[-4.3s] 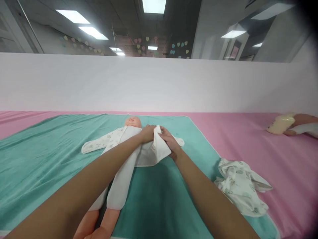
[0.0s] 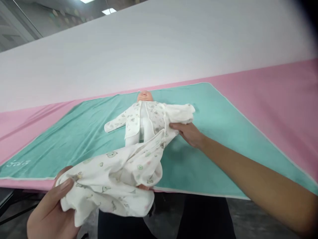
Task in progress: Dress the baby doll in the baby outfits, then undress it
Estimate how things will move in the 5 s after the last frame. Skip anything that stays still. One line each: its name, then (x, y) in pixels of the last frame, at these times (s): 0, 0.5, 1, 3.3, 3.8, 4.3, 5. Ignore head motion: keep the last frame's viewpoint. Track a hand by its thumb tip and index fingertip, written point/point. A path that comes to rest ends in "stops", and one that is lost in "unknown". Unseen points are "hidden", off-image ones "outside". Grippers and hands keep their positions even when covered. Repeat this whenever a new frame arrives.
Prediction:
white printed baby pants: (119, 176) (127, 176) (139, 175) hidden hidden outside (106, 208)
right hand: (171, 124)/(168, 119) (189, 111)/(174, 124) (189, 121)/(177, 124) unknown

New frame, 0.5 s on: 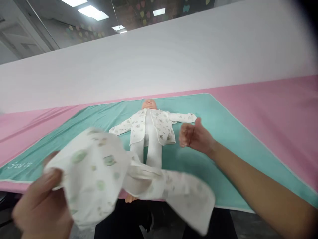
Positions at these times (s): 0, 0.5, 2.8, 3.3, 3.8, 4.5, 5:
white printed baby pants: (139, 178) (156, 174) hidden hidden (135, 219) (145, 195) (150, 178)
right hand: (195, 120)/(180, 132) (195, 130)/(184, 132) unknown

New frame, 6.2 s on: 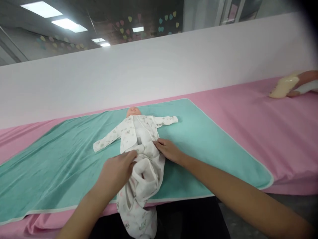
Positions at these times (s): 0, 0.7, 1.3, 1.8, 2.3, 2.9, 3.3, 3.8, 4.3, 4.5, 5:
white printed baby pants: (143, 181) (143, 180) (149, 181) (147, 183) (143, 177) (142, 175) (135, 176) (142, 183) (149, 192) (147, 186) (143, 182)
left hand: (131, 162)/(133, 163) (137, 174)/(139, 165) (154, 181)/(162, 172) (151, 177)/(158, 170) (147, 165)/(149, 150) (133, 159)/(132, 148) (118, 160)/(118, 169) unknown
right hand: (154, 142)/(162, 149) (153, 153)/(148, 149) (152, 152)/(154, 151) (156, 163)/(156, 161) (152, 149)/(149, 145) (156, 157)/(153, 152) (159, 148)/(158, 146) (151, 141)/(147, 140) (149, 179)/(146, 174) (144, 164)/(145, 160) (140, 167)/(139, 165)

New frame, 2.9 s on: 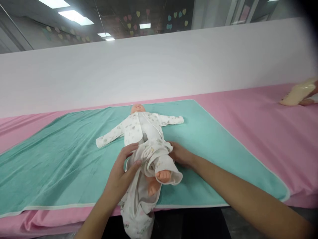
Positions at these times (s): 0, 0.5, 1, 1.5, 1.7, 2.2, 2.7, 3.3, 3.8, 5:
white printed baby pants: (148, 178) (144, 177) (150, 186) (158, 195) (155, 189) (152, 185) (154, 185) (153, 185) (151, 185) (150, 182)
left hand: (140, 159)/(139, 147) (125, 161)/(124, 170) unknown
right hand: (163, 159)/(160, 154) (165, 149)/(164, 147) (160, 141)/(155, 140) (157, 182)/(153, 177) (152, 167)/(154, 162) (149, 170)/(146, 167) (149, 166)/(142, 162) (148, 180)/(143, 173) (145, 173)/(141, 170) (134, 175)/(131, 167)

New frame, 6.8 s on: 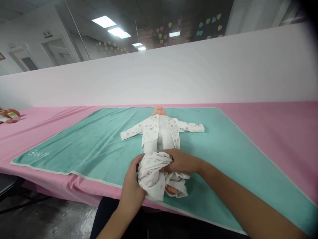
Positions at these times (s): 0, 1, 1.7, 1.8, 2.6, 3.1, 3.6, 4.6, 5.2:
white printed baby pants: (159, 175) (158, 172) (162, 168) (162, 168) (161, 172) (161, 178) (161, 173) (162, 171) (159, 167)
left hand: (155, 174)/(146, 156) (142, 146)/(143, 145) (158, 134)/(153, 125) (156, 130)/(154, 129) (152, 146)/(155, 141) (155, 160)/(157, 157) (150, 142)/(152, 143) (146, 138)/(146, 140) (146, 135)/(145, 136)
right hand: (161, 172)/(157, 164) (155, 164)/(154, 154) (173, 133)/(176, 131) (171, 135)/(173, 134) (167, 153)/(167, 152) (173, 157)/(173, 157) (168, 149)/(165, 147) (179, 152)/(187, 152) (174, 139)/(174, 137)

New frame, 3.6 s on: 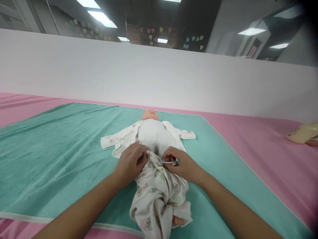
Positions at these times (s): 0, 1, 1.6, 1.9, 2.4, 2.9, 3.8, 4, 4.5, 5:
baby doll: (155, 142) (155, 142) (155, 142) (155, 142) (155, 142) (155, 142) (153, 134) (152, 135) stops
white printed baby pants: (158, 194) (158, 189) (154, 184) (154, 182) (151, 178) (153, 177) (153, 172) (153, 172) (151, 173) (150, 177)
left hand: (146, 155)/(149, 155) (139, 148)/(138, 150) (139, 145)/(137, 145) (140, 143)/(138, 140) (140, 138)/(147, 139) unknown
right hand: (168, 163)/(165, 161) (180, 165)/(189, 165) (172, 149)/(173, 147) (170, 147)/(169, 142) (168, 139)/(167, 142) (170, 138)/(163, 134) (169, 132)/(165, 130) (166, 133)/(166, 135) (162, 135)/(158, 134) (165, 139)/(160, 136)

